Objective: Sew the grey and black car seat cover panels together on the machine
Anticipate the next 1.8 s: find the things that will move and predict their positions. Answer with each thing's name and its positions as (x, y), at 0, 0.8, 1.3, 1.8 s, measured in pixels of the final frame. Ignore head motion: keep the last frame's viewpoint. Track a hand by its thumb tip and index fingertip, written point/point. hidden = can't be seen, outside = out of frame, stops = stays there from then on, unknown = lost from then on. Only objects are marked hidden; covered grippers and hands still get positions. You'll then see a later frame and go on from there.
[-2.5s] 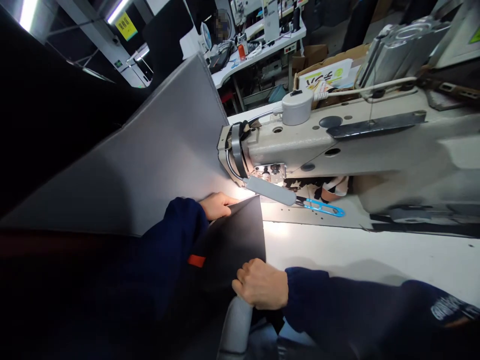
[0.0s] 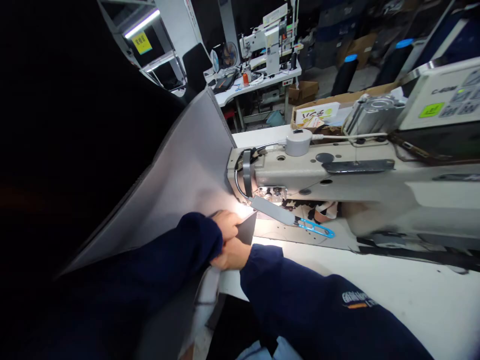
grey and black car seat cover: (169, 180) (191, 193) (197, 193) (198, 184)
left hand: (232, 231)/(241, 233) (242, 258)/(248, 254) (248, 239)/(251, 239) (242, 233)/(251, 227)
right hand: (213, 258)/(214, 264) (234, 292)/(235, 297) unknown

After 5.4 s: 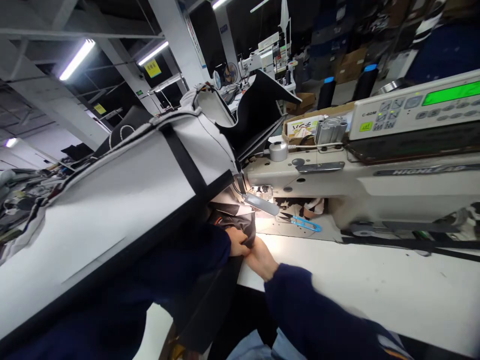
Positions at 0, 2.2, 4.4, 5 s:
grey and black car seat cover: (154, 185) (186, 183) (171, 200) (170, 203)
left hand: (246, 252)/(241, 250) (206, 228)/(208, 238) unknown
right hand: (242, 232)/(231, 231) (263, 239)/(254, 237) (255, 237)/(247, 235) (258, 257)/(252, 248)

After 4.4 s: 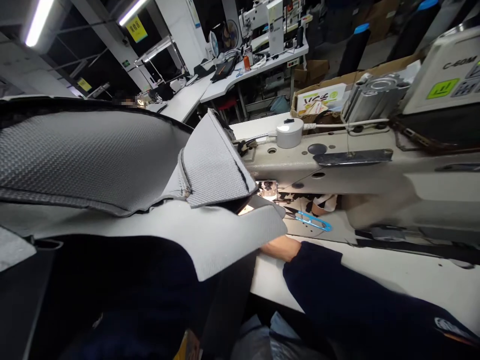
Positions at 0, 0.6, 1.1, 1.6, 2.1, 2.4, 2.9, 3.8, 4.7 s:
grey and black car seat cover: (154, 195) (153, 199) (145, 172) (151, 201) (145, 211) (140, 210) (144, 206) (140, 236) (147, 241)
right hand: (253, 236)/(244, 232) (255, 259)/(250, 248) (241, 272)/(233, 254) (241, 269)/(234, 253) (244, 269)/(242, 262) (244, 263)/(241, 255) (245, 294)/(236, 271) (242, 287)/(240, 279) (252, 307)/(242, 279)

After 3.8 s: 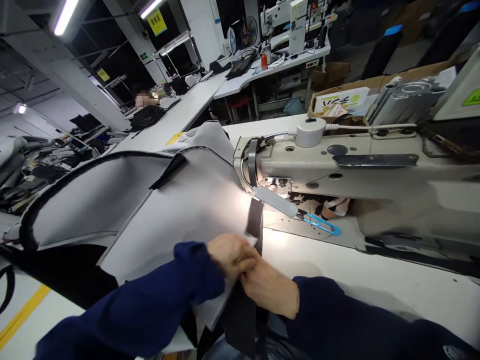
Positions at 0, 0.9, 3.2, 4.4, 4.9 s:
grey and black car seat cover: (154, 220) (159, 226) (169, 201) (174, 197) (172, 197)
left hand: (253, 259)/(253, 257) (262, 224)/(261, 213) (254, 218)/(256, 214) (235, 260)/(254, 242) (247, 256)/(257, 249)
right hand: (245, 280)/(243, 272) (254, 299)/(246, 273) (249, 257)/(249, 255) (226, 296)/(235, 266) (230, 286)/(234, 266)

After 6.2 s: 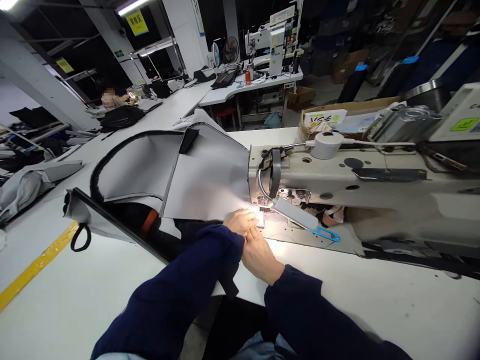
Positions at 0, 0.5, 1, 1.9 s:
grey and black car seat cover: (173, 185) (175, 179) (178, 180) (154, 239)
left hand: (251, 226)/(255, 226) (255, 213)/(256, 212) (257, 214)/(257, 214) (173, 278)/(177, 272)
right hand: (243, 244)/(240, 234) (243, 229)/(242, 220) (243, 230)/(241, 220) (230, 260)/(211, 251)

